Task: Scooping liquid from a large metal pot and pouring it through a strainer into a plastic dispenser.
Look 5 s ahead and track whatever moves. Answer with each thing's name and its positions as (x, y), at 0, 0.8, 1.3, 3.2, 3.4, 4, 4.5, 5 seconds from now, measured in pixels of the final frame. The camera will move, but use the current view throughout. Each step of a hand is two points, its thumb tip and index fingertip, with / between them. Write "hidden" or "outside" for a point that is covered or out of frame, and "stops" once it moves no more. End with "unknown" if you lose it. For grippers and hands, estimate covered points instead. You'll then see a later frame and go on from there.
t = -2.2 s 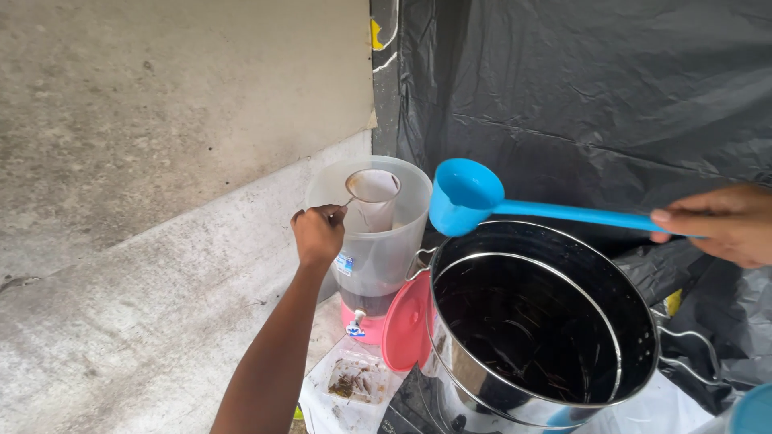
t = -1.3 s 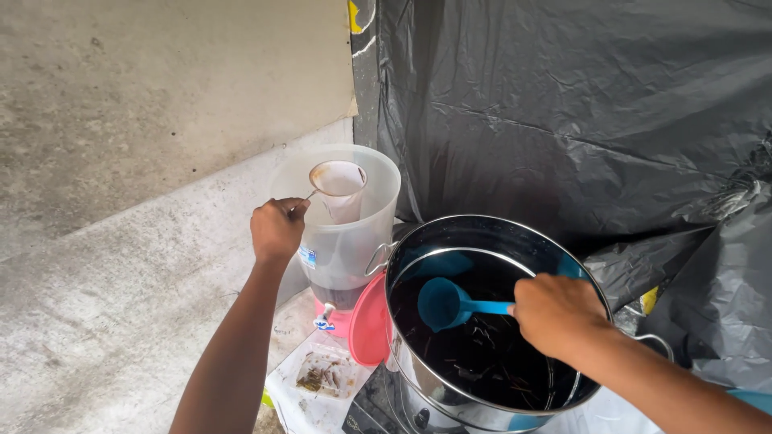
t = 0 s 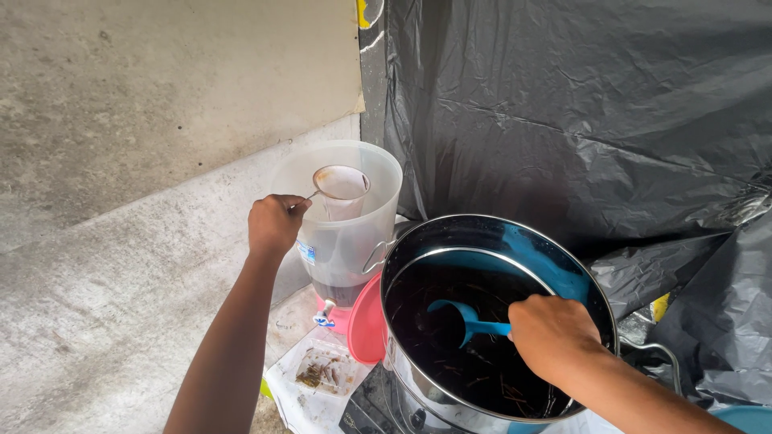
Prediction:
blue plastic ladle: (470, 324) (492, 315) (493, 282) (457, 166) (419, 139) (375, 134) (381, 143) (377, 142)
left hand: (305, 204)/(308, 206) (304, 203)/(299, 224) (304, 202)/(294, 224) (318, 198)/(317, 215) (316, 198)/(319, 209) (315, 201)/(319, 214) stops
right hand: (513, 333)/(529, 338) (587, 287)/(617, 309) (613, 258)/(655, 288) (579, 126)/(596, 156) (518, 116)/(536, 143) (445, 129)/(465, 146) (448, 144)/(470, 146) (446, 149)/(464, 150)

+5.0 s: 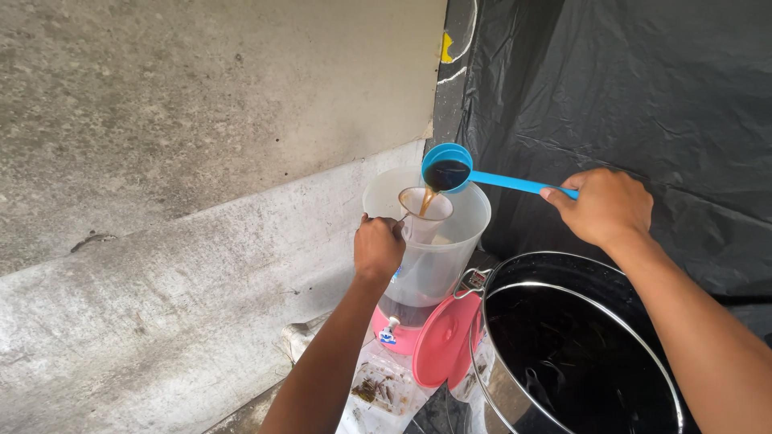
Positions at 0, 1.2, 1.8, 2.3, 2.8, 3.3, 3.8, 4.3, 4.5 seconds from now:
blue plastic ladle: (472, 176) (471, 174) (466, 172) (464, 167) (454, 181) (472, 164) (515, 172) (583, 267) (596, 329)
left hand: (392, 227)/(395, 240) (391, 224)/(391, 238) (392, 224)/(393, 231) (391, 223)/(393, 229) (392, 222)/(393, 227) (392, 219)/(393, 224) (391, 216)/(389, 231) (388, 215)/(392, 221) (386, 217)/(391, 218)
right hand: (546, 190)/(561, 193) (543, 199)/(559, 203) (543, 205)/(556, 201) (543, 207)/(557, 201) (537, 225)/(548, 218) (547, 220)/(557, 216) (644, 214)/(649, 234) outside (752, 328)/outside

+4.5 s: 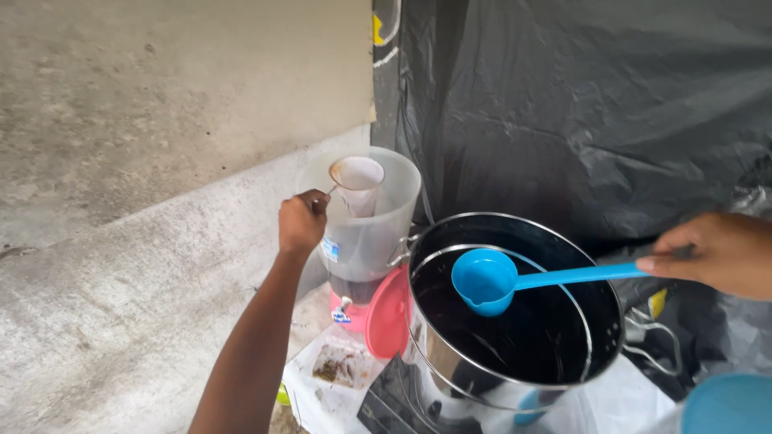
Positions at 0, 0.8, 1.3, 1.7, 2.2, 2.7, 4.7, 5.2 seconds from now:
blue plastic ladle: (516, 282) (499, 303) (488, 306) (496, 311) (505, 320) (509, 324) hidden hidden
left hand: (320, 200)/(326, 201) (319, 200)/(326, 203) (324, 206)/(325, 218) (323, 205)/(327, 209) (325, 207)/(324, 220) (324, 207)/(327, 213) (332, 204)/(338, 207) (331, 206)/(335, 209)
right hand: (637, 262)/(657, 281) (564, 317)/(568, 329) (558, 323)/(557, 336) (559, 321)/(568, 337) (576, 324)/(566, 339) (563, 306)/(586, 315) unknown

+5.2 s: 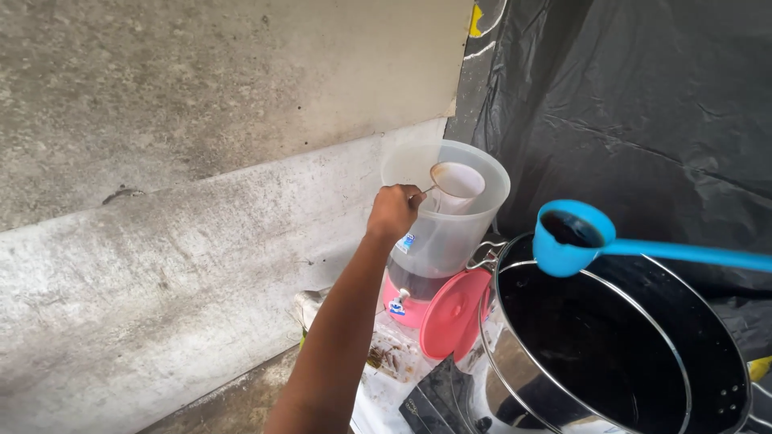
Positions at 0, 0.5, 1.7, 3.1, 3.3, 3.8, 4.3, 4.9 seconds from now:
blue plastic ladle: hidden (550, 173) (509, 158) (510, 146) (508, 146) (504, 145) (503, 141) (509, 139)
left hand: (420, 198)/(422, 201) (418, 200)/(411, 215) (418, 202)/(411, 217) (420, 199)/(407, 211) (417, 199)/(407, 212) (420, 198)/(408, 211) (422, 198)/(422, 199) (419, 198)/(410, 212)

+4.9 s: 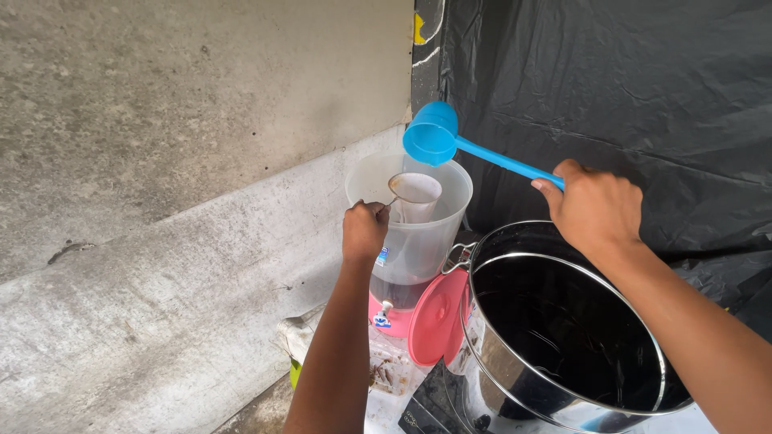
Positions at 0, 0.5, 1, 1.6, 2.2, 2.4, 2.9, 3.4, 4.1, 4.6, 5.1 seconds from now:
blue plastic ladle: (458, 142) (520, 172) (537, 242) (558, 325) (551, 338) (568, 335) (570, 336) (578, 323) (565, 310) (523, 236) (478, 156)
right hand: (540, 182)/(567, 185) (644, 174)/(675, 212) unknown

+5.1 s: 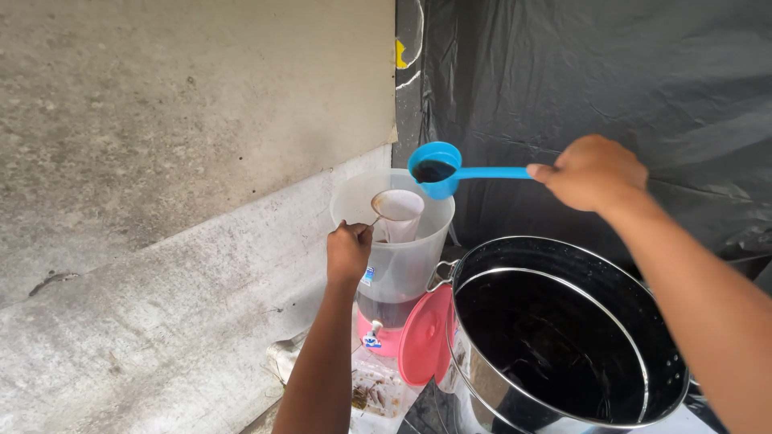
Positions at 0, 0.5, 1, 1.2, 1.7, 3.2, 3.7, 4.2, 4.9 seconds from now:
blue plastic ladle: (460, 172) (436, 174) (437, 178) (441, 177) (442, 177) (429, 168) (437, 162) (462, 165) (454, 183)
white cloth strainer with wire handle: (398, 213) (400, 215) (399, 217) (399, 218) (399, 217) (399, 214) (400, 214) (395, 204) (384, 184)
left hand: (365, 230)/(353, 246) (370, 234)/(371, 235) (369, 235)/(370, 237) (370, 235)/(370, 236) (369, 233)/(370, 235) (370, 230)/(371, 230) (370, 229)/(371, 231) (366, 217)/(369, 219) (350, 197)/(355, 199)
right hand: (529, 167)/(556, 178) (496, 183)/(515, 195) (500, 192)/(518, 203) (505, 194)/(524, 202) (504, 199)/(523, 204) (497, 207)/(519, 205) (508, 202)/(510, 221) (530, 215)/(532, 237) (521, 228)/(521, 248)

